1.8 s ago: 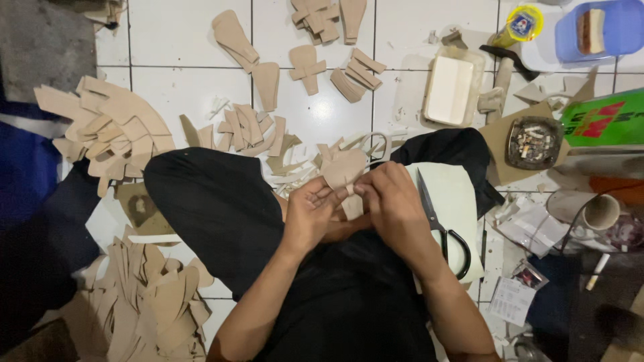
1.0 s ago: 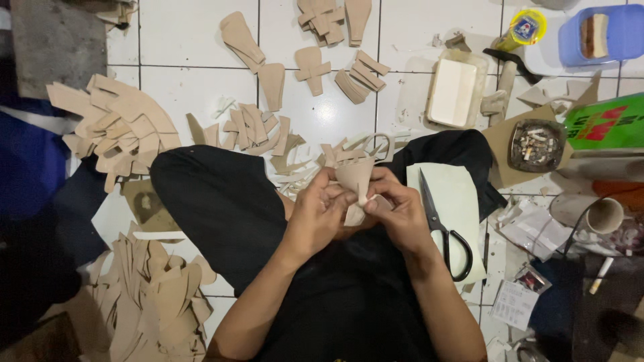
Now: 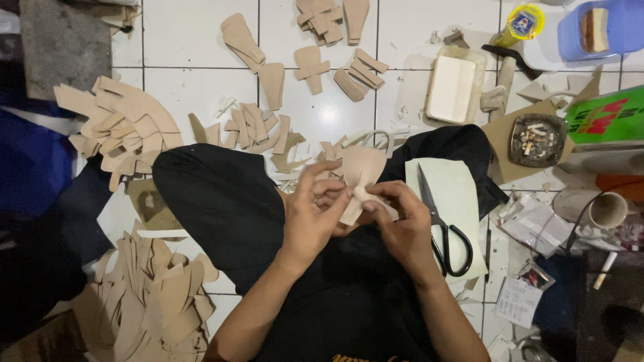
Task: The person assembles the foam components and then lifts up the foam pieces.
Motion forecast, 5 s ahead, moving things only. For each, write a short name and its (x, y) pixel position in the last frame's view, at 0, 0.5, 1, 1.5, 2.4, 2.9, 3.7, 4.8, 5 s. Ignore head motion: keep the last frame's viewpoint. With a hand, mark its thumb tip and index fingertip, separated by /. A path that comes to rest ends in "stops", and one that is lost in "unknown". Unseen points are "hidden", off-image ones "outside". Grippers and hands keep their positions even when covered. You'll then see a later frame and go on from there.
beige slotted foam panel: (360, 181) (363, 193) (359, 203) (359, 218) (367, 199) (376, 194) (371, 193) (350, 210) (351, 207)
narrow beige foam strip: (378, 202) (371, 212) (369, 218) (363, 235) (391, 222) (395, 218) (378, 211) (352, 222) (354, 219)
left hand: (353, 194)/(339, 168) (353, 210)/(354, 201) (355, 221)/(355, 208) (358, 231)/(356, 222) (352, 209)/(350, 206) (351, 206)/(351, 201) (337, 194)/(342, 202) (340, 210)/(340, 207) (341, 204)/(341, 201)
right hand: (364, 200)/(369, 189) (360, 209)/(365, 205) (359, 220)/(362, 212) (360, 231)/(366, 230) (374, 208)/(375, 211) (388, 205)/(391, 205) (379, 209)/(381, 210) (366, 216)/(378, 222) (368, 213)/(377, 218)

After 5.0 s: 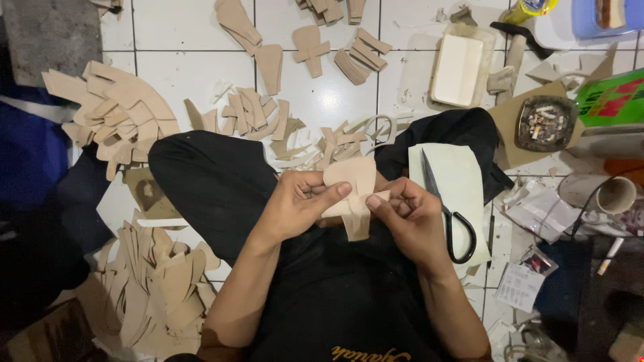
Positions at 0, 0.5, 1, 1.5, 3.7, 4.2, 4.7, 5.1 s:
beige slotted foam panel: (352, 193) (349, 187) (347, 171) (344, 145) (305, 45) stops
narrow beige foam strip: (355, 205) (351, 198) (350, 180) (345, 153) (306, 48) stops
left hand: (342, 189)/(342, 187) (343, 184)/(341, 181) (359, 189)/(351, 165) (351, 167)/(338, 147) (364, 143)/(355, 117) (270, 114)/(298, 89) (340, 146)/(343, 118) (268, 91)/(268, 84)
right hand: (371, 199)/(380, 204) (367, 190)/(379, 196) (359, 186)/(372, 167) (353, 158)/(368, 144) (320, 161)/(330, 123) (343, 179)/(344, 154) (401, 109)/(347, 83) (355, 174)/(359, 158)

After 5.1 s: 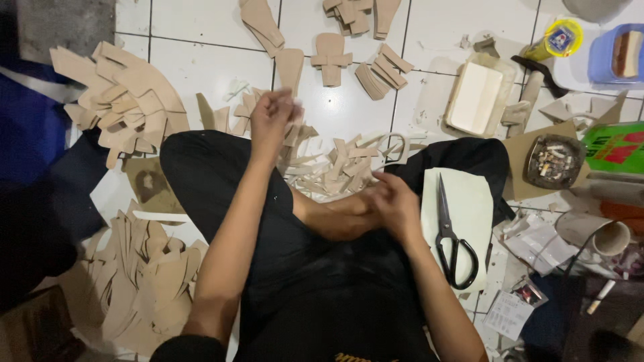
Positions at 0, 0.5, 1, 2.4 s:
small stack of beige foam strips: (371, 82) (371, 82) (379, 82) (363, 100)
left hand: (290, 102)/(290, 95) (348, 142)/(341, 151) (362, 88)/(372, 82) (359, 112)/(358, 104)
right hand: (366, 193)/(371, 177) (376, 190)/(378, 191) (370, 190)/(371, 187) (366, 117)/(368, 104)

